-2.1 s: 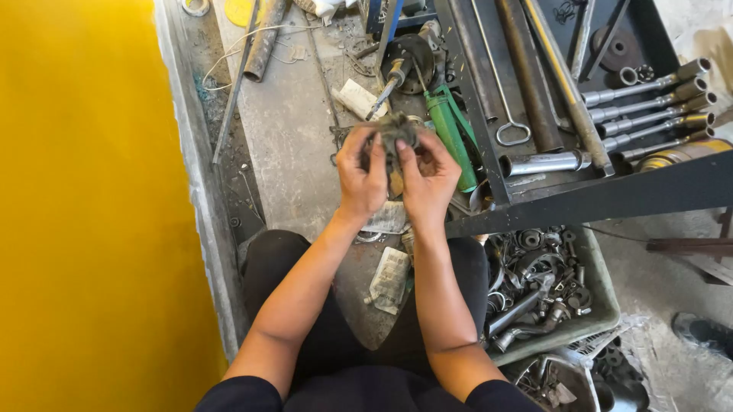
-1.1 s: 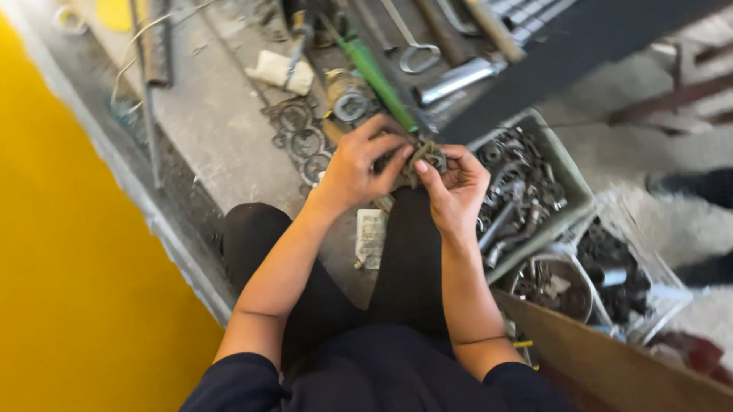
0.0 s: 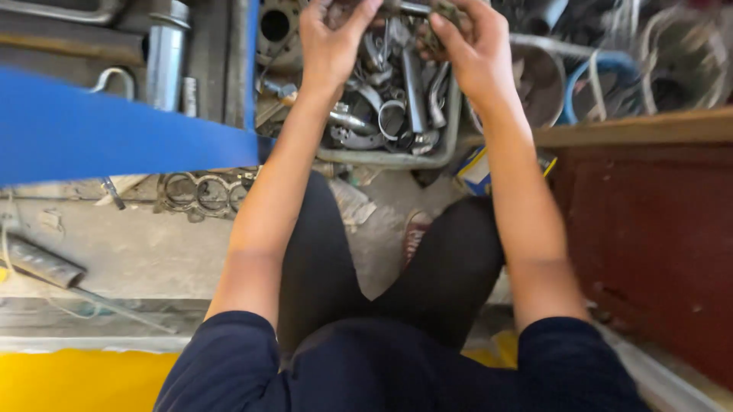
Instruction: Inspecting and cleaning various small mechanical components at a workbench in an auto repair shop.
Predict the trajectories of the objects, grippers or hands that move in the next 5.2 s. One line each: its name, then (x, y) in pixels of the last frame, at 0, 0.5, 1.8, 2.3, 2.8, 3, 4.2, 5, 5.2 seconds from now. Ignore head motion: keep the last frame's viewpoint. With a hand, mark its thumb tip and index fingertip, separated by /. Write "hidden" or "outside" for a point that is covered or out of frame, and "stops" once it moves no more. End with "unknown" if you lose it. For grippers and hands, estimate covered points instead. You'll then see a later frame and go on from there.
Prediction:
dirty olive-green rag: (441, 30) (404, 80) hidden hidden (475, 58) (507, 52) outside outside outside
large steel bolt: hidden (383, 75) hidden hidden hidden (467, 34) outside outside outside
small dark round metal part: (344, 11) (352, 68) hidden hidden hidden hidden hidden hidden hidden
left hand: outside (366, 67)/(363, 67) unknown
right hand: (435, 17)/(434, 3) (396, 80)/(397, 75) (448, 58)/(444, 59) unknown

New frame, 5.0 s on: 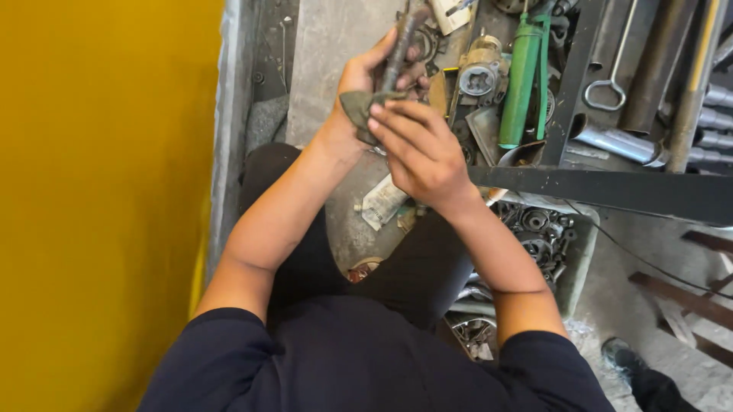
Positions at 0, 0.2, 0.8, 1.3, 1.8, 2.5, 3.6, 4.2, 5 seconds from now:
dirty olive-green rag: (364, 111) (359, 91) (344, 122) (353, 124) (381, 102) (458, 115) (417, 80) (405, 77) (429, 121)
large steel bolt: (396, 59) (386, 75) (374, 83) (381, 96) (383, 106) (410, 85) (407, 119) (401, 120) (413, 141)
left hand: (389, 28)/(410, 55) (384, 30)/(403, 60) (369, 49)/(396, 38) (374, 56)/(396, 65) (378, 61)/(401, 56) (393, 55)/(383, 49) (402, 99)/(387, 145) (398, 98)/(395, 143) (410, 122)/(395, 156)
right hand: (394, 126)/(382, 113) (396, 113)/(375, 93) (369, 147)/(357, 136) (376, 144)/(359, 134) (406, 132)/(389, 120) (439, 115)/(449, 94) (424, 109)/(436, 79) (416, 100)/(421, 62) (433, 132)/(438, 89)

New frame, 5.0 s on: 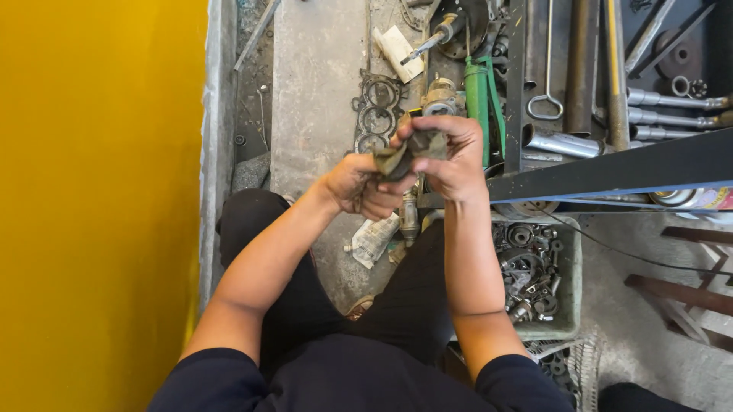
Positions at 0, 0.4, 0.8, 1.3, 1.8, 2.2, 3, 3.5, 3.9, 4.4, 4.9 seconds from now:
dirty olive-green rag: (410, 151) (428, 108) (432, 103) (396, 103) (378, 126) (382, 123) (404, 131) (481, 75) (462, 116) (466, 96) (460, 72)
large steel bolt: (395, 169) (393, 106) (405, 130) (390, 124) (393, 98) (393, 100) (401, 104) (437, 100) (437, 136) (435, 97) (433, 93)
left hand: (392, 152)/(379, 184) (382, 117)/(396, 130) (388, 117)/(420, 105) (347, 96)/(409, 96) (340, 91)/(400, 75) (336, 95)/(398, 78) (362, 103)/(404, 88) (393, 106)/(407, 121) (421, 125)/(414, 167) (414, 120)/(415, 125) (411, 126)/(420, 138)
right hand: (414, 161)/(417, 123) (426, 111)/(437, 90) (434, 98)/(450, 81) (385, 144)/(407, 84) (366, 185)/(386, 112) (371, 153)/(395, 93) (403, 143)/(402, 125) (499, 68)/(492, 59) (533, 76)/(498, 80) (475, 75)/(491, 53) (465, 62)/(476, 62)

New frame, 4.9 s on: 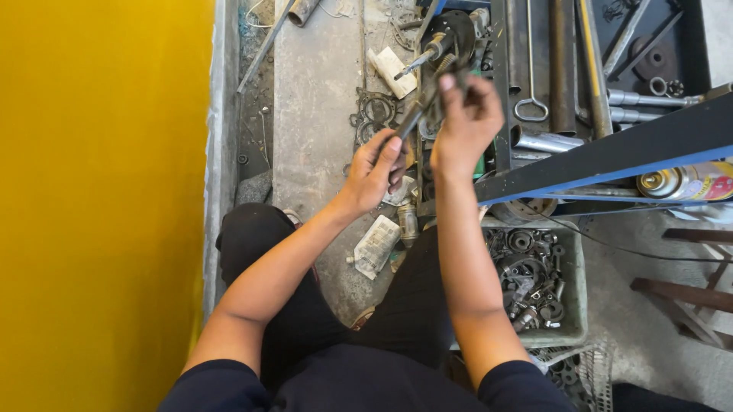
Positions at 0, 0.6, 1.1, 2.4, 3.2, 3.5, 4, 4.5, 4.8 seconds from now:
dirty olive-green rag: (442, 92) (424, 112) (410, 85) (428, 125) (421, 206) (396, 217) (444, 146) (451, 146) (483, 131)
large steel bolt: (417, 111) (411, 101) (408, 86) (410, 134) (403, 202) (388, 206) (443, 146) (448, 143) (437, 136)
left hand: (397, 142)/(405, 154) (391, 141)/(392, 136) (377, 131)/(396, 150) (391, 129)/(383, 152) (386, 151)/(387, 186) (386, 149)/(383, 178) (411, 171)/(426, 183) (434, 171)/(423, 177) (420, 169)/(410, 184)
right hand: (447, 83)/(457, 83) (414, 105)/(422, 107) (405, 120)/(407, 100) (423, 138)/(419, 117) (402, 180)/(413, 208) (387, 193)/(387, 215) (445, 141)/(444, 122) (462, 132)/(463, 118) (526, 128)/(505, 114)

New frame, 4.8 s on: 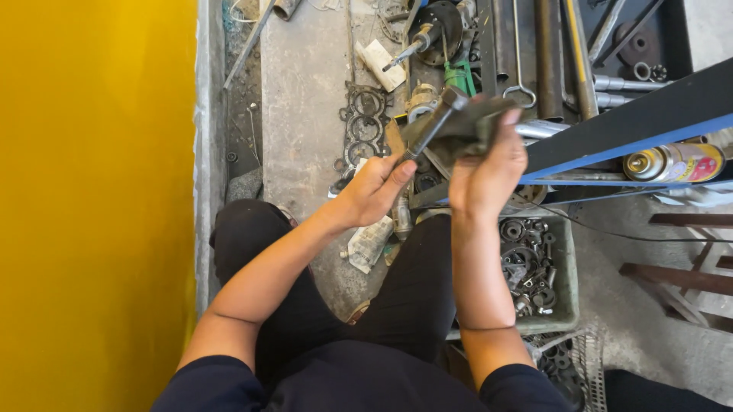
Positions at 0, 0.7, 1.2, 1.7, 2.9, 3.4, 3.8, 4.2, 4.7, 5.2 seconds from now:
dirty olive-green rag: (472, 126) (450, 118) (426, 177) (430, 145) (518, 212) (524, 224) (496, 224) (490, 224) (498, 229) (516, 228)
large steel bolt: (427, 133) (414, 134) (402, 180) (393, 151) (474, 216) (495, 227) (479, 229) (474, 230) (477, 221) (477, 221)
left hand: (411, 167)/(403, 183) (404, 160)/(392, 163) (379, 180)/(364, 215) (380, 173)/(366, 171) (451, 230)/(458, 213) (483, 244)/(487, 230) (476, 246)/(471, 243) (478, 249)/(460, 242) (479, 238)/(465, 244) (482, 234)/(467, 236)
right hand: (515, 120)/(493, 107) (441, 115)/(450, 95) (459, 177)/(457, 154) (430, 152)/(429, 139) (515, 213)/(512, 204) (523, 216)/(512, 219) (497, 213)/(494, 221) (488, 216)/(493, 221) (499, 221)/(500, 226) (506, 208)/(507, 214)

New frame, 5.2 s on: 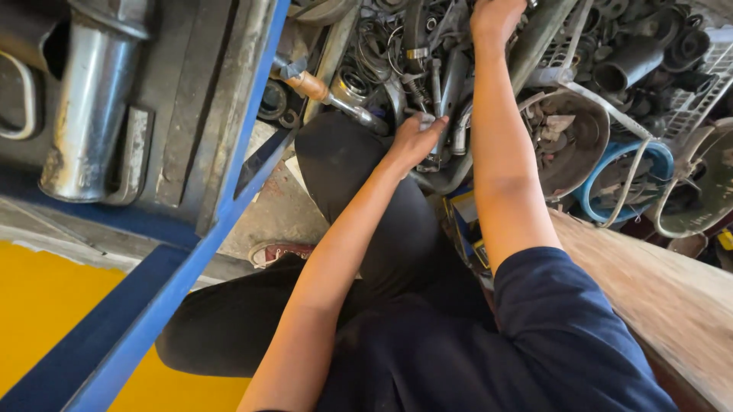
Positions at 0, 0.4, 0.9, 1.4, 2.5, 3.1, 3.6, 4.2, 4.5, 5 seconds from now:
dirty olive-green rag: (511, 30) (537, 5) (533, 76) outside outside outside outside outside outside outside
thin metal ring: hidden hidden (512, 24) outside outside outside outside outside outside outside
small dark metal fitting: (426, 121) (428, 98) (422, 51) outside hidden hidden hidden hidden hidden hidden
left hand: (445, 116)/(435, 122) (448, 94)/(439, 92) (447, 55)/(437, 13) outside outside outside outside outside outside outside
right hand: outside outside (526, 64)/(516, 49) outside/(95, 406) outside outside outside outside outside outside

